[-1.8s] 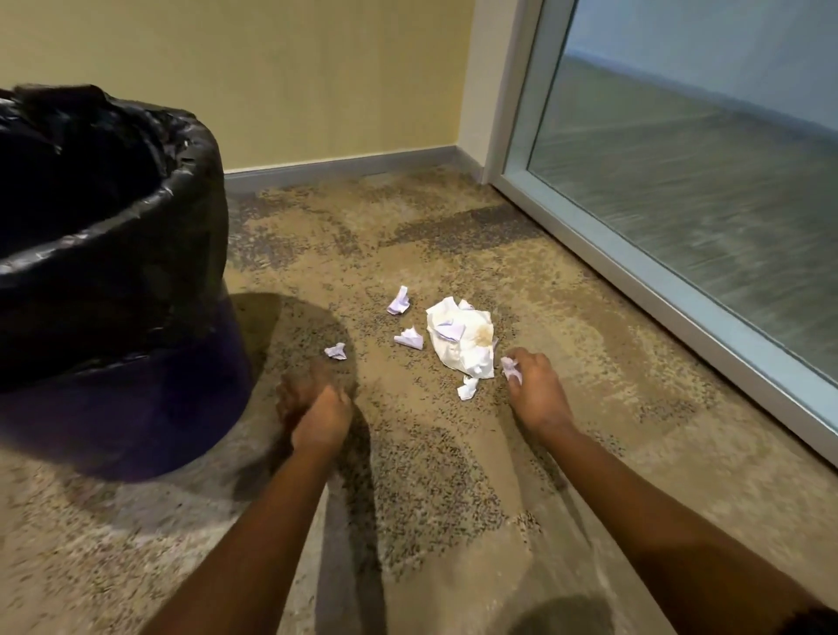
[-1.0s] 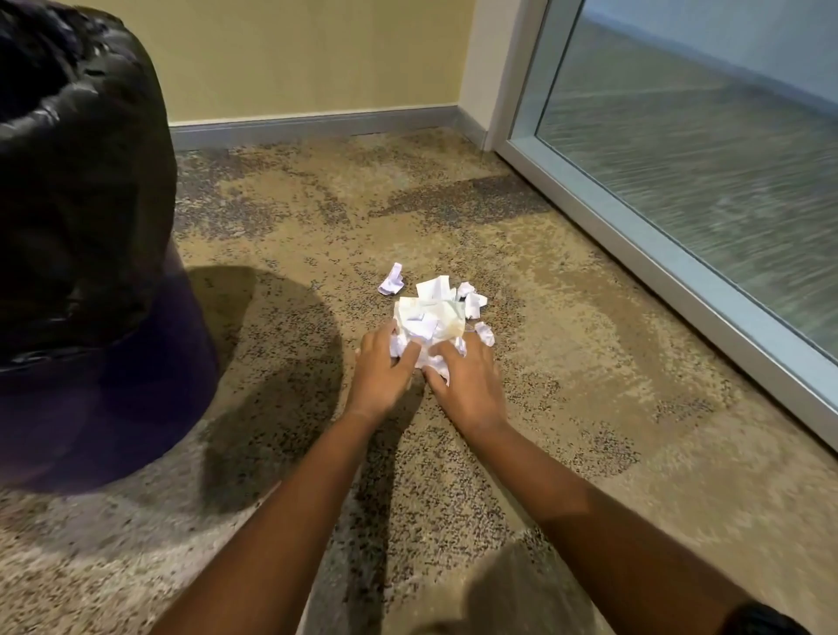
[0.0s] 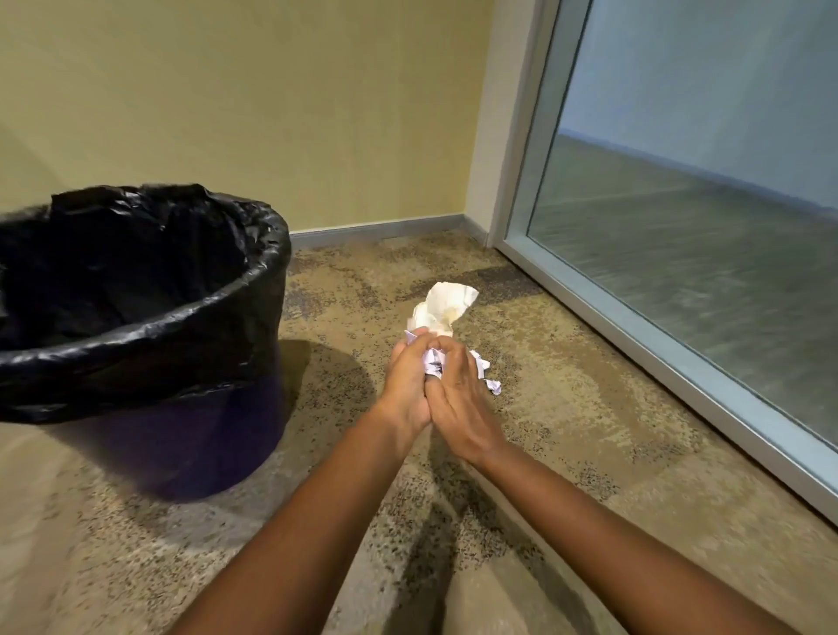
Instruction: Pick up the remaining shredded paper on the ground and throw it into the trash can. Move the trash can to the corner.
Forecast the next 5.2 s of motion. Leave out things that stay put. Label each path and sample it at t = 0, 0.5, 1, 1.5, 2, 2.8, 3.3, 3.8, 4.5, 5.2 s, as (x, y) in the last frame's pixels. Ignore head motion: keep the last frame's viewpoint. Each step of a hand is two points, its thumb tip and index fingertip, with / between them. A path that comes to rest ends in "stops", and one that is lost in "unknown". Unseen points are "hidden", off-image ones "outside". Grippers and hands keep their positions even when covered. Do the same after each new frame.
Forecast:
stained white tissue with paper scraps: (439, 321) (325, 176) (121, 280) hidden hidden hidden hidden hidden hidden hidden
bunch of white paper scraps: (478, 364) (478, 364) (478, 364) (478, 364) (478, 364) (447, 347) (447, 351) (422, 360) (376, 381) (142, 126)
small blue-gray packet with paper scraps: (462, 386) (462, 386) (462, 386) (462, 386) (462, 386) (460, 385) (457, 386) (463, 382) (447, 395) (237, 193)
left hand: (435, 335)/(438, 335) (313, 185)/(305, 175) (134, 301)/(101, 295) (311, 234)/(303, 190) (407, 384)/(389, 350) (464, 368)/(436, 332) (451, 362)/(445, 341) (416, 363)/(412, 347) (376, 380)/(374, 381) (123, 125)/(104, 114)
right hand: (431, 374)/(427, 342) (379, 330)/(394, 284) (416, 435)/(422, 406) (465, 426)/(477, 404) (452, 398)/(480, 364) (443, 381)/(469, 345) (444, 382)/(457, 367) (450, 373)/(457, 369) (443, 397)/(441, 390) (190, 142)/(197, 151)

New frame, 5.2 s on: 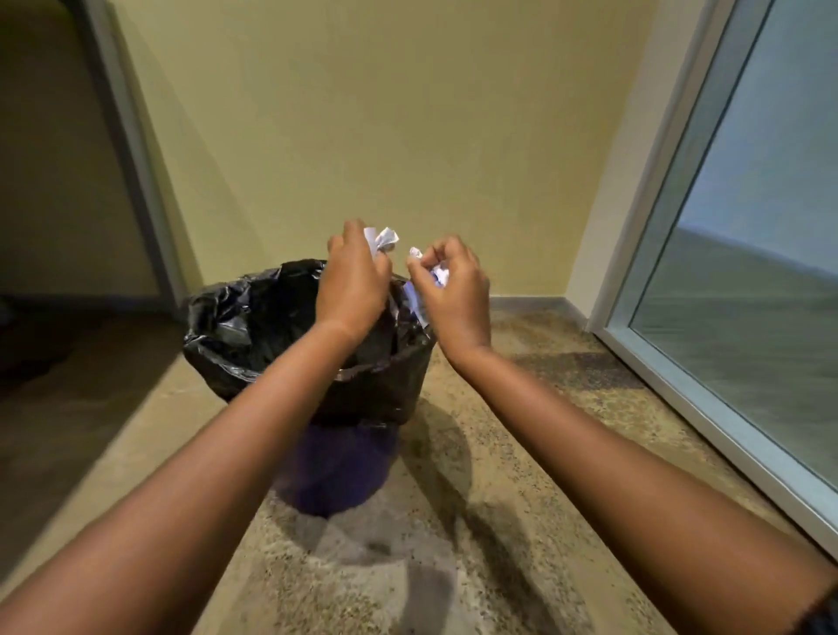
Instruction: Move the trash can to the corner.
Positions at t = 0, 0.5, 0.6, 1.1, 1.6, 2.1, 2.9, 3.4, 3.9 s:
purple trash can with black liner: (325, 386) (325, 386) (325, 386) (325, 386) (325, 386) (325, 386) (332, 364) (408, 126) outside
bunch of white paper scraps: (380, 241) hidden hidden hidden (317, 464) stops
small blue-gray packet with paper scraps: (423, 285) (362, 311) (362, 323) (360, 381) (358, 438) stops
left hand: (378, 245)/(363, 234) (321, 344)/(291, 322) (323, 342)/(296, 318) (325, 336)/(310, 320) (295, 357)/(302, 330) (159, 283)/(134, 290) (217, 315)/(223, 301) outside outside
right hand: (415, 258)/(421, 266) (337, 308)/(349, 304) (341, 313)/(351, 305) (362, 313)/(360, 313) (449, 309)/(429, 308) (468, 266)/(474, 271) (424, 317)/(432, 320) (523, 6)/(532, 36) outside

